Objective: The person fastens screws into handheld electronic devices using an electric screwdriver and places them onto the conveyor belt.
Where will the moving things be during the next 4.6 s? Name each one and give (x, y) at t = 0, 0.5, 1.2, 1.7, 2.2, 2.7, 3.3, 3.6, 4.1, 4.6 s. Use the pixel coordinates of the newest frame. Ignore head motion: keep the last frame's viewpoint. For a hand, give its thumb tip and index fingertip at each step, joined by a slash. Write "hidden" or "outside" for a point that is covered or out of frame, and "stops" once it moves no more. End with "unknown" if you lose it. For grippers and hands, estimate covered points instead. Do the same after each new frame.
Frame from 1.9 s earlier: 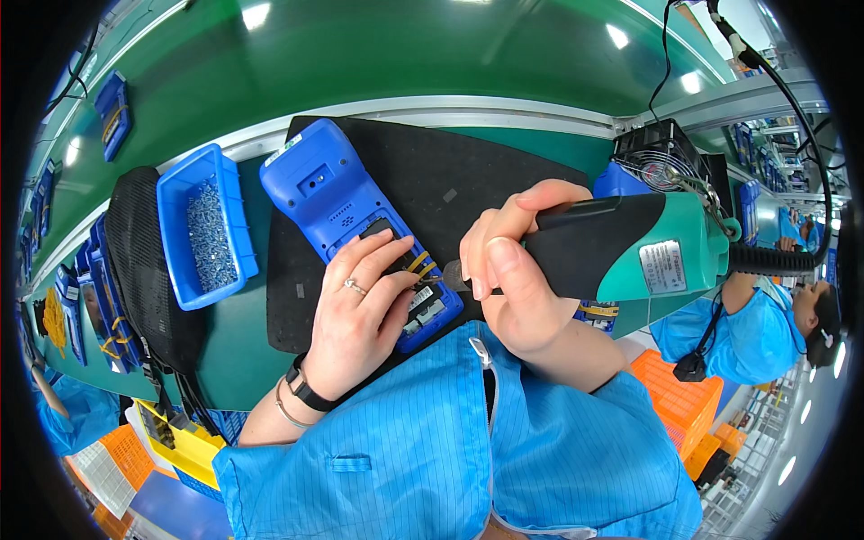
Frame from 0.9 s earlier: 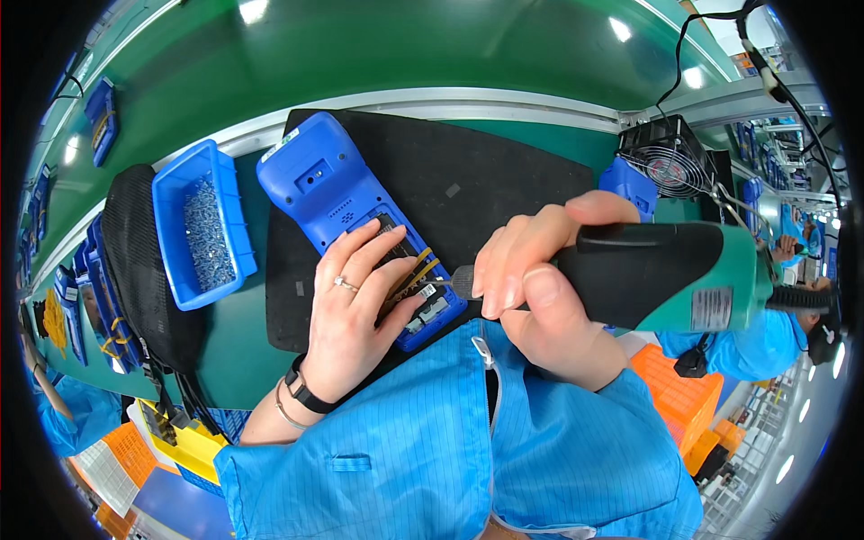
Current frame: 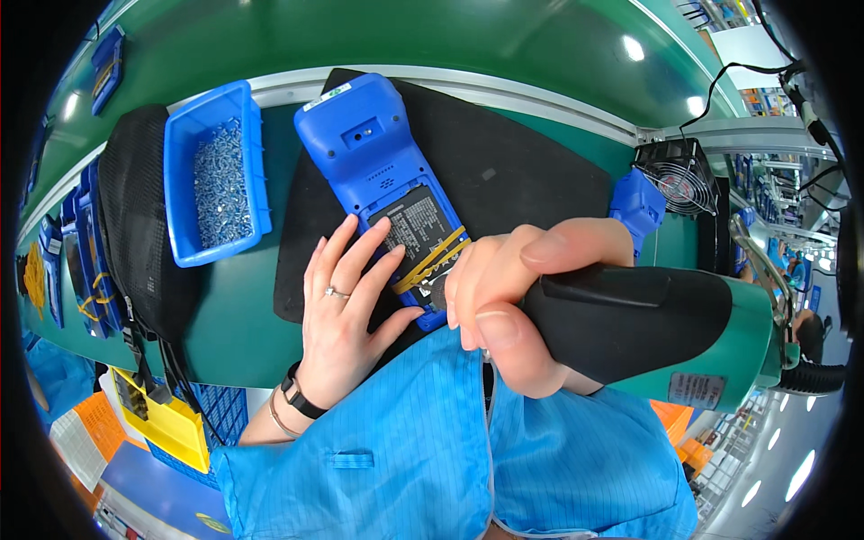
green and black electric screwdriver: (648, 331) (590, 340) (569, 391) (584, 367) (631, 368) (623, 397) (614, 406) (622, 410) (624, 398) (611, 380)
right hand: (474, 313)/(536, 234) (410, 307)/(426, 240) (393, 335)/(398, 320) (402, 316)/(423, 318) (467, 350)/(488, 324) (476, 382)/(515, 352) (473, 390)/(512, 368) (482, 397)/(527, 370) (485, 389)/(524, 356) (479, 369)/(514, 338)

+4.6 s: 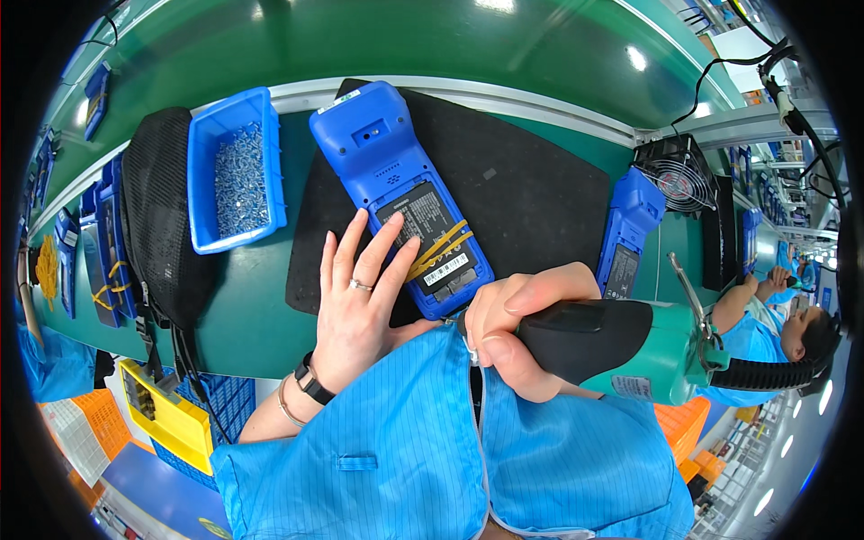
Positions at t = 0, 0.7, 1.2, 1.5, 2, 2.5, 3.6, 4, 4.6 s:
green and black electric screwdriver: (607, 346) (594, 343) (578, 313) (576, 303) (614, 321) (595, 381) (596, 328) (584, 325) (572, 353)
right hand: (478, 340)/(508, 300) (462, 334)/(479, 297) (460, 316)/(473, 270) (459, 310)/(470, 259) (486, 326)/(516, 274) (475, 388)/(491, 361) (460, 340)/(477, 315) (455, 322)/(482, 277) (437, 337)/(468, 292)

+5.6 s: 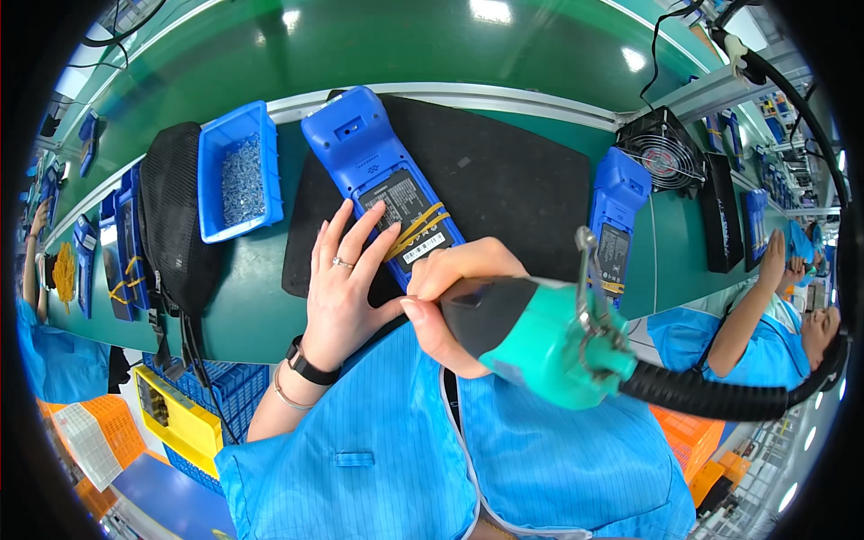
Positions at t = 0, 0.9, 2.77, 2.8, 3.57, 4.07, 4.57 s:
green and black electric screwdriver: (524, 335) (573, 298) (520, 343) (528, 339) (532, 314) (516, 312) (506, 285)
right hand: (405, 307)/(419, 284) (443, 286)/(461, 239) (403, 304)/(412, 283) (406, 300)/(415, 279) (403, 295)/(415, 254) (395, 296)/(404, 258) (391, 304)/(402, 291)

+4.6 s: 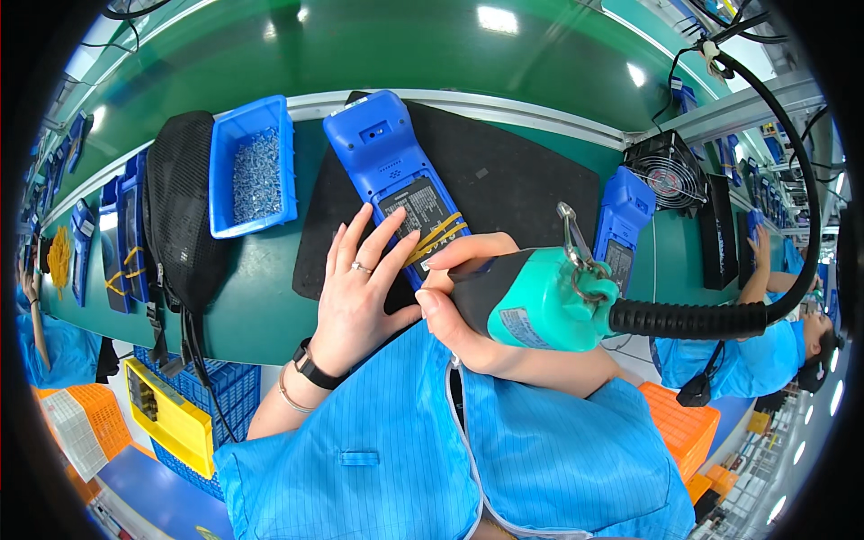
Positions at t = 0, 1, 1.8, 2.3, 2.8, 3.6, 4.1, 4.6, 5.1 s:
green and black electric screwdriver: (527, 297) (522, 284) (565, 287) (586, 297) (550, 274) (539, 274) (547, 275) (579, 277) (611, 296)
right hand: (414, 311)/(425, 299) (416, 305)/(417, 282) (448, 286)/(462, 240) (465, 287)/(484, 236) (446, 279)/(455, 232) (425, 296)/(439, 293) (433, 289)/(442, 266) (464, 280)/(483, 229) (493, 291)/(523, 239)

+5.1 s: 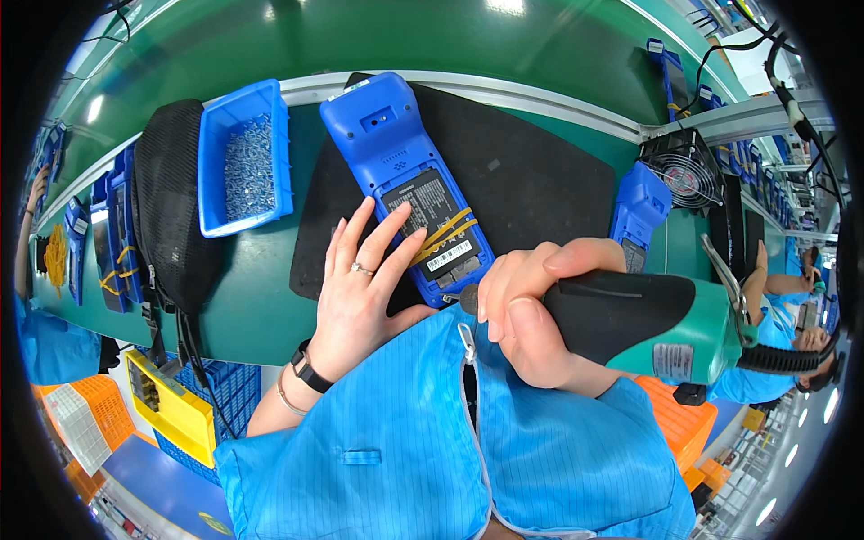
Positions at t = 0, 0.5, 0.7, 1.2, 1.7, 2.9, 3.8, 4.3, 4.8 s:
green and black electric screwdriver: (635, 321) (622, 339) (608, 345) (598, 368) (567, 376) (665, 297) (633, 252) (637, 240) (618, 235)
blue handheld terminal with rubber band: (405, 184) (405, 184) (405, 184) (405, 184) (405, 184) (415, 192) (431, 58) outside outside
right hand: (507, 305)/(545, 254) (487, 330)/(531, 278) (476, 330)/(513, 290) (465, 336)/(489, 307) (436, 340)/(446, 331) (590, 278)/(626, 246) (571, 245)/(591, 213) (573, 238)/(586, 207) (554, 239)/(577, 203)

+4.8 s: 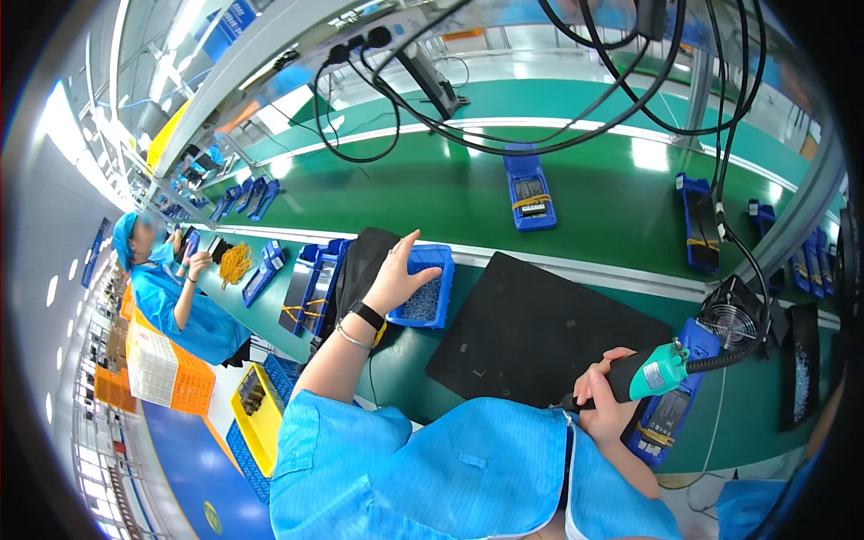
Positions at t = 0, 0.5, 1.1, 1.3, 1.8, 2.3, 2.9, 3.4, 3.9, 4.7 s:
green and black electric screwdriver: (639, 375) (640, 368) (638, 361) (639, 373) (686, 424) (661, 381) (650, 367) (647, 366) (654, 413) (630, 431)
blue handheld terminal with rubber band: (325, 285) (335, 276) (308, 261) (340, 286) (550, 332) (546, 329) stops
left hand: (435, 272)/(416, 230) (339, 297)/(318, 278) (310, 283)/(301, 278) (334, 296)/(341, 288) (533, 363)/(532, 328) (538, 415)/(536, 367) stops
right hand: (590, 375)/(611, 352) (596, 371)/(611, 346) (595, 362)/(609, 342) (601, 370)/(617, 348) (634, 393)/(671, 370) (597, 353)/(618, 328) (586, 349)/(601, 325) (579, 345)/(589, 336) (600, 393)/(624, 370) (567, 401)/(581, 385)

